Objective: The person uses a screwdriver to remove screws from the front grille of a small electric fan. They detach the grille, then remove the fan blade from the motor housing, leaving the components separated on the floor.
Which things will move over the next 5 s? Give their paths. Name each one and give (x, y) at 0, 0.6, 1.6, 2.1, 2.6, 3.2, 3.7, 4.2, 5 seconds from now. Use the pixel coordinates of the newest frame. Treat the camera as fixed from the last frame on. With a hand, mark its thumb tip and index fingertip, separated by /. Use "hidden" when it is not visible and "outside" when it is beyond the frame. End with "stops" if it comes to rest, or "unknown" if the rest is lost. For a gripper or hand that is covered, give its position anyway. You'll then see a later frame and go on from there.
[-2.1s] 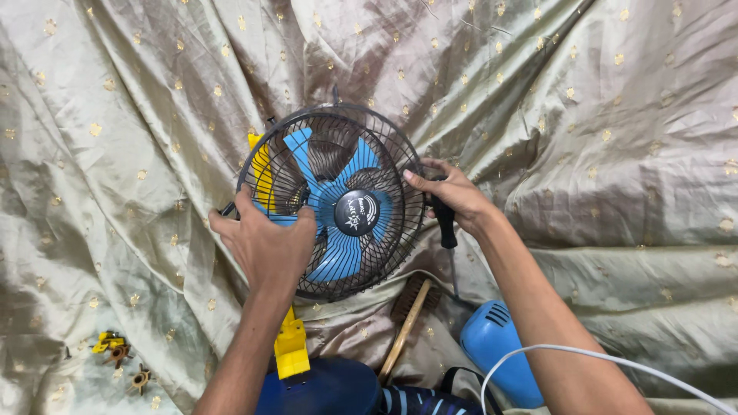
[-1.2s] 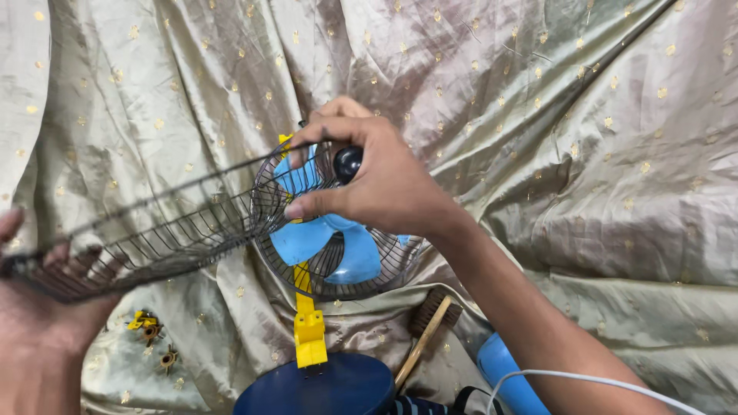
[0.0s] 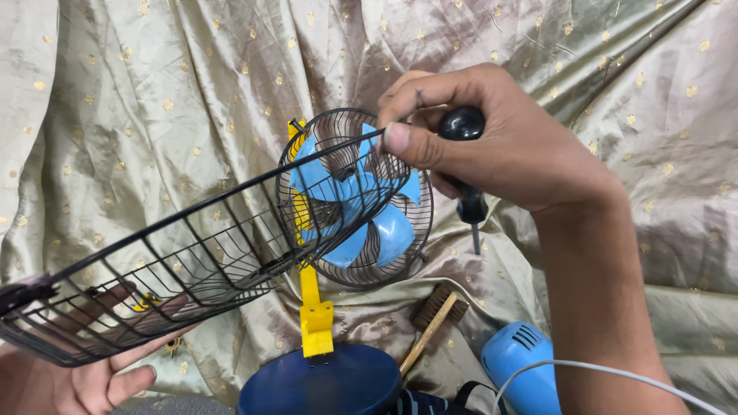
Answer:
black wire front fan grille: (213, 254) (245, 225) (175, 185) stops
blue five-blade fan propeller: (352, 194) (352, 194) (349, 185) (358, 184) (370, 185) (344, 160) (138, 176) (204, 200) (204, 200)
rear wire grille with motor: (354, 198) (354, 198) (354, 198) (354, 198) (354, 198) (354, 198) (321, 188) (346, 194) (373, 207)
fan stand with yellow arm and blue base: (317, 331) (317, 331) (317, 331) (317, 331) (317, 331) (317, 331) (317, 331) (317, 331) (362, 330)
black-handled screwdriver: (468, 190) (498, 172) hidden hidden hidden (440, 235) (401, 264) (398, 274) (459, 288)
left hand: (70, 281)/(144, 283) (56, 266)/(110, 238) (315, 207)/(324, 163) (328, 222)/(336, 175) (327, 221)/(313, 199) (282, 188)/(270, 178) (122, 234)/(97, 238) (155, 237)/(67, 221) (338, 257)/(304, 240)
right hand: (387, 145)/(393, 153) (435, 104)/(430, 67) (334, 228)/(353, 150) (330, 213)/(367, 175) (350, 211)/(387, 170) (388, 162)/(402, 145) (327, 213)/(329, 202) (343, 216)/(351, 193) (446, 222)/(442, 212)

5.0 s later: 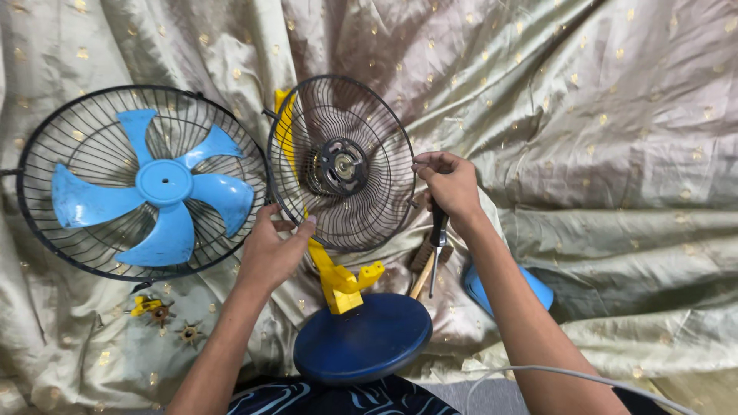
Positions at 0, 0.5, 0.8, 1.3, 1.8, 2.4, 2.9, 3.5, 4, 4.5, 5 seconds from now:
rear wire grille with motor: (341, 165) (348, 158) (363, 155) (418, 139) (422, 147) (414, 153) stops
fan stand with yellow arm and blue base: (343, 290) (344, 283) (357, 271) (347, 266) (347, 266) (342, 262) (330, 224) (291, 195) (233, 174) (255, 129) (295, 123)
black-handled screwdriver: (438, 236) (431, 275) (431, 271) (469, 254) (470, 254) (456, 269) (436, 252) (405, 236) (384, 246) (381, 245) (422, 201)
left hand: (312, 222)/(275, 208) (325, 207)/(319, 189) (356, 176)/(342, 174) (393, 151)/(373, 148) (382, 189)/(378, 188) (329, 233)/(321, 242) (314, 203)/(287, 194) (259, 159)/(241, 156) (153, 144)/(167, 151) (175, 105)/(195, 120) (303, 122)/(273, 125)
right hand: (420, 172)/(415, 162) (403, 215)/(406, 220) (419, 216)/(418, 221) (480, 192)/(477, 193) (469, 194)/(485, 187) (393, 227)/(388, 226) (393, 216)/(388, 196) (374, 182)/(368, 161) (328, 197)/(319, 182) (327, 178)/(335, 151) (460, 139)/(457, 127)

